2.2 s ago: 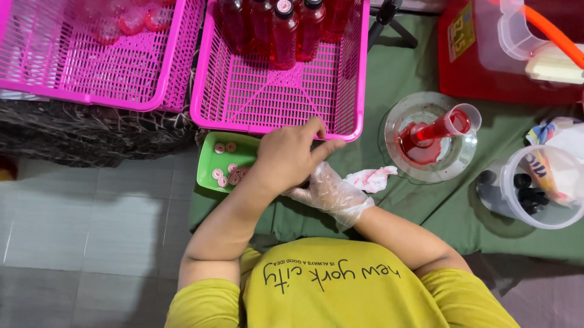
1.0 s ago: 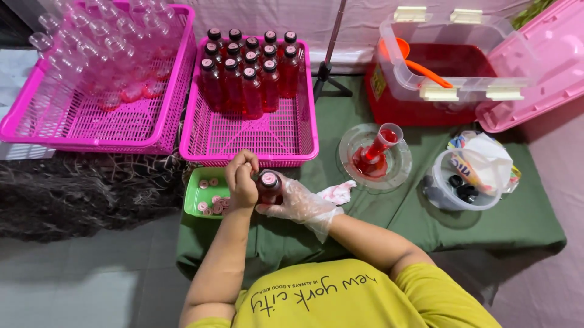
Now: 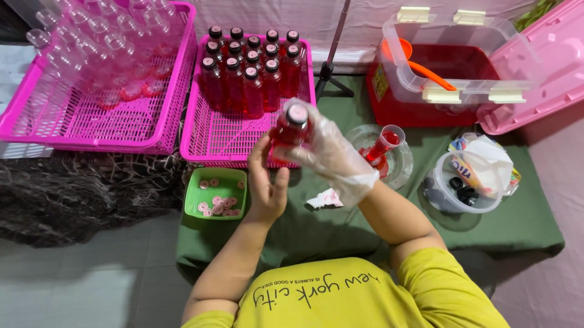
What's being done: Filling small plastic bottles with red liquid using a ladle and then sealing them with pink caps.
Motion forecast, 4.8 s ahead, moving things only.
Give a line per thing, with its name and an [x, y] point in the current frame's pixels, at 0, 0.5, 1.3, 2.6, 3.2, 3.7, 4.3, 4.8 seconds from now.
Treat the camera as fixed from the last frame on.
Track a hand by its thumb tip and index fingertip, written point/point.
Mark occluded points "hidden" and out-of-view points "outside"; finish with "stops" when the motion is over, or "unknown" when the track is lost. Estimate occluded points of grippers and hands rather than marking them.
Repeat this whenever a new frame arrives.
capped bottle of red liquid: [288, 134] [288, 121] [292, 80] [289, 85] stops
uncapped clear plastic bottle: hidden hidden hidden [117, 47] [125, 22] [327, 74] [344, 140] [334, 140]
left hand: [284, 169]/[265, 137] [300, 174]/[293, 159] [297, 172]/[297, 162] [127, 49]/[100, 20] [146, 22]/outside [347, 73]/[328, 40] [355, 136]/[335, 114] [344, 142]/[329, 124]
right hand: [270, 160]/[280, 104] [277, 130]/[283, 93] [281, 72]/[294, 42] [130, 80]/[115, 27] [124, 39]/outside [311, 77]/[326, 35] [335, 150]/[353, 106] [332, 177]/[348, 135]

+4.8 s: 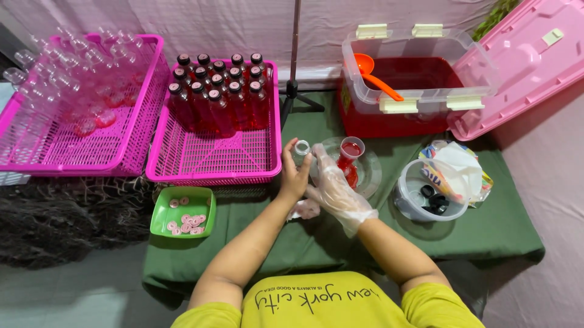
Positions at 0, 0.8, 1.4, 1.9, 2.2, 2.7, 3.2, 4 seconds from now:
orange plastic ladle: [374, 80] [374, 80] [380, 71] [394, 67] [400, 71] [436, 67] [438, 113] [420, 144]
right hand: [297, 192]/[312, 150] [359, 245]/[423, 155] [386, 61]/[398, 55] [402, 57]/[404, 56] [408, 60]/[409, 60] [457, 58]/[464, 60] [469, 107]/[488, 104] [443, 152]/[455, 148]

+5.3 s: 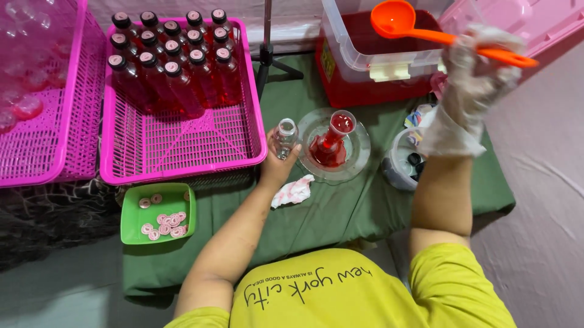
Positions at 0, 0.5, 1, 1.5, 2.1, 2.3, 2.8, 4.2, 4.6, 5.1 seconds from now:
uncapped clear plastic bottle: [285, 138] [286, 138] [285, 138] [286, 139] [290, 140] [294, 140] stops
orange plastic ladle: [438, 37] [377, 41] [368, 43] stops
clear measuring cylinder: [334, 135] [334, 135] [334, 135] [334, 135] [333, 129] [328, 130] [319, 131] [325, 121] stops
left hand: [299, 147]/[281, 127] [300, 146]/[282, 126] [300, 147]/[281, 127] [305, 150]/[285, 130] [306, 151]/[288, 130] [305, 154]/[290, 130] stops
right hand: [462, 38]/[495, 37] [391, 40]/[403, 42] [391, 61]/[412, 51] [326, 145]/[357, 115] [321, 131]/[342, 109] [318, 130]/[333, 108] [305, 137]/[318, 111] [324, 136]/[324, 101] stops

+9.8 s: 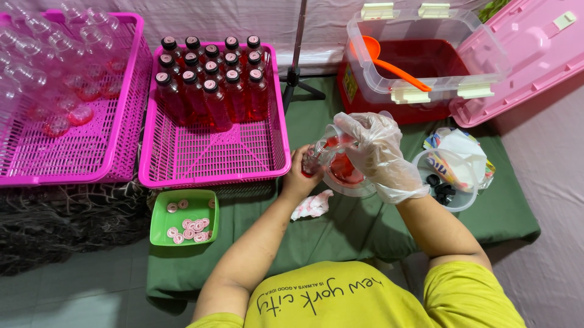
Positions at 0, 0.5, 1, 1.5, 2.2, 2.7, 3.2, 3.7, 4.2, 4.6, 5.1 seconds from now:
orange plastic ladle: [391, 68] [391, 68] [391, 68] [391, 68] [391, 68] [391, 68] [397, 51] [415, 60] [461, 59] [464, 109] [440, 141]
clear measuring cylinder: [351, 134] [352, 133] [353, 132] [355, 131] [356, 144] [353, 149] stops
right hand: [349, 143]/[336, 118] [351, 142]/[336, 119] [349, 141]/[333, 119] [350, 138]/[330, 121] [343, 146]/[369, 121] [418, 106]/[470, 100] [404, 40]/[414, 39] [433, 46]/[440, 53] [500, 52]/[510, 62] [515, 106]/[530, 112] [471, 151]/[489, 153]

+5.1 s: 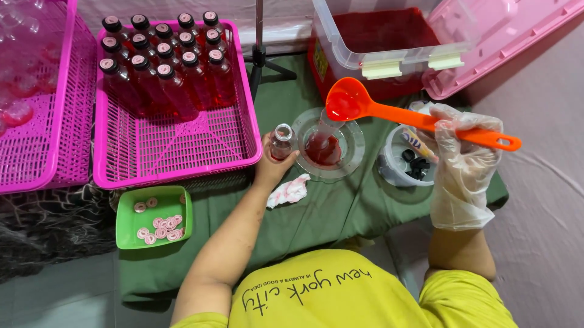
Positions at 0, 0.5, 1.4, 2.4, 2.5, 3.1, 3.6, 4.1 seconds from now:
orange plastic ladle: [411, 117] [408, 117] [405, 32] [443, 45] [442, 62] [412, 115] [406, 122] [436, 52]
right hand: [441, 125]/[459, 126] [438, 142]/[448, 140] [416, 35]/[426, 33] [491, 34]/[510, 41] [488, 52]/[512, 58] [442, 124]/[464, 125] [455, 155]/[449, 153] [479, 63]/[503, 67]

